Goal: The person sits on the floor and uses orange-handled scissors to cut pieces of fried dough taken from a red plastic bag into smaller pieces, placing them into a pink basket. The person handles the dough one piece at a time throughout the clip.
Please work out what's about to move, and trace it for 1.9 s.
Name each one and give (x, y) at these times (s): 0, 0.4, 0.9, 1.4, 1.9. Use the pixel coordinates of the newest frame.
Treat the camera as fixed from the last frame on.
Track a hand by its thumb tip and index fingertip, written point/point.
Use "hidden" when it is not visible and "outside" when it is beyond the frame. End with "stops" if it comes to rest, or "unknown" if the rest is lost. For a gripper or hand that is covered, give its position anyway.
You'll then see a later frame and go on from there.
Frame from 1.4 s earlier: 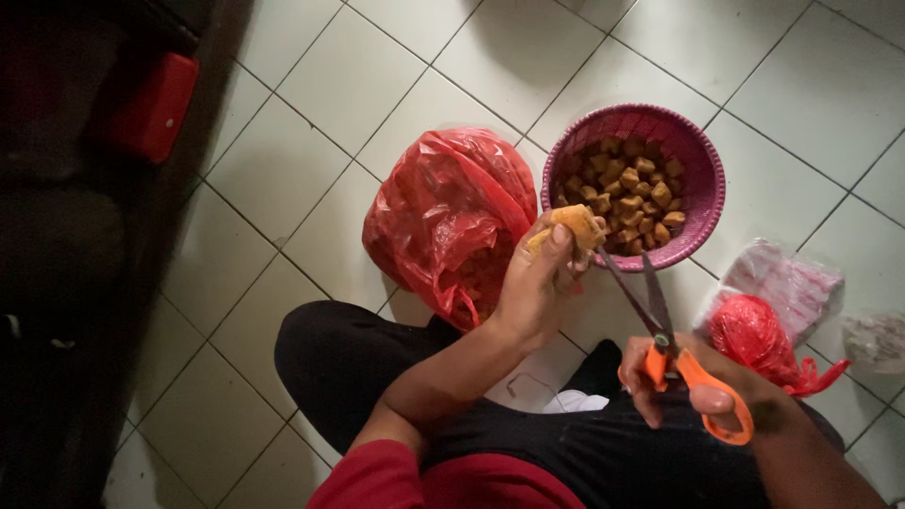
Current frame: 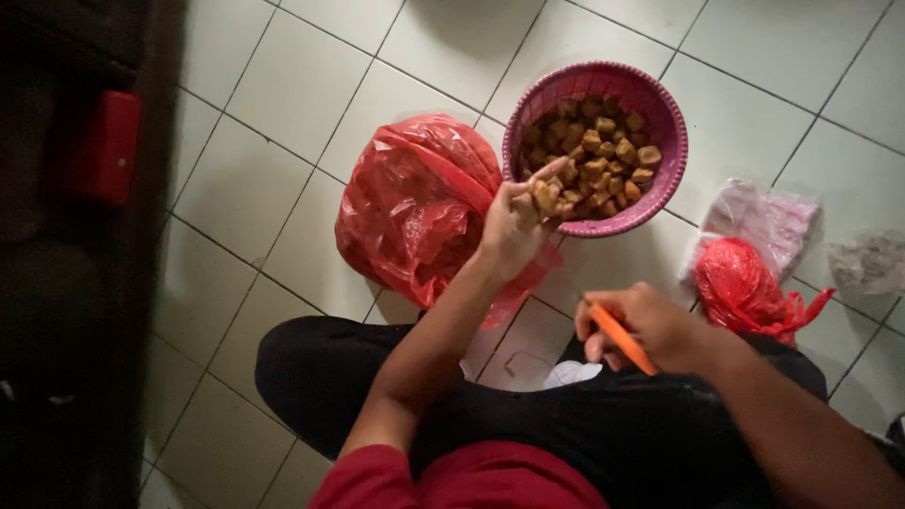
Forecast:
orange-handled scissors: (611, 328) (607, 289) (619, 297) (629, 274) (692, 253)
piece of fried dough: (543, 197) (526, 162) (566, 214) (591, 224) hidden
left hand: (533, 184)/(564, 164) (510, 170)/(529, 155) (558, 222)/(564, 210) (585, 230)/(585, 222) (537, 222)/(531, 224)
right hand: (586, 337)/(587, 339) (634, 326)/(586, 325) (647, 339)/(599, 346) (623, 323)/(626, 324) (678, 299)/(657, 306)

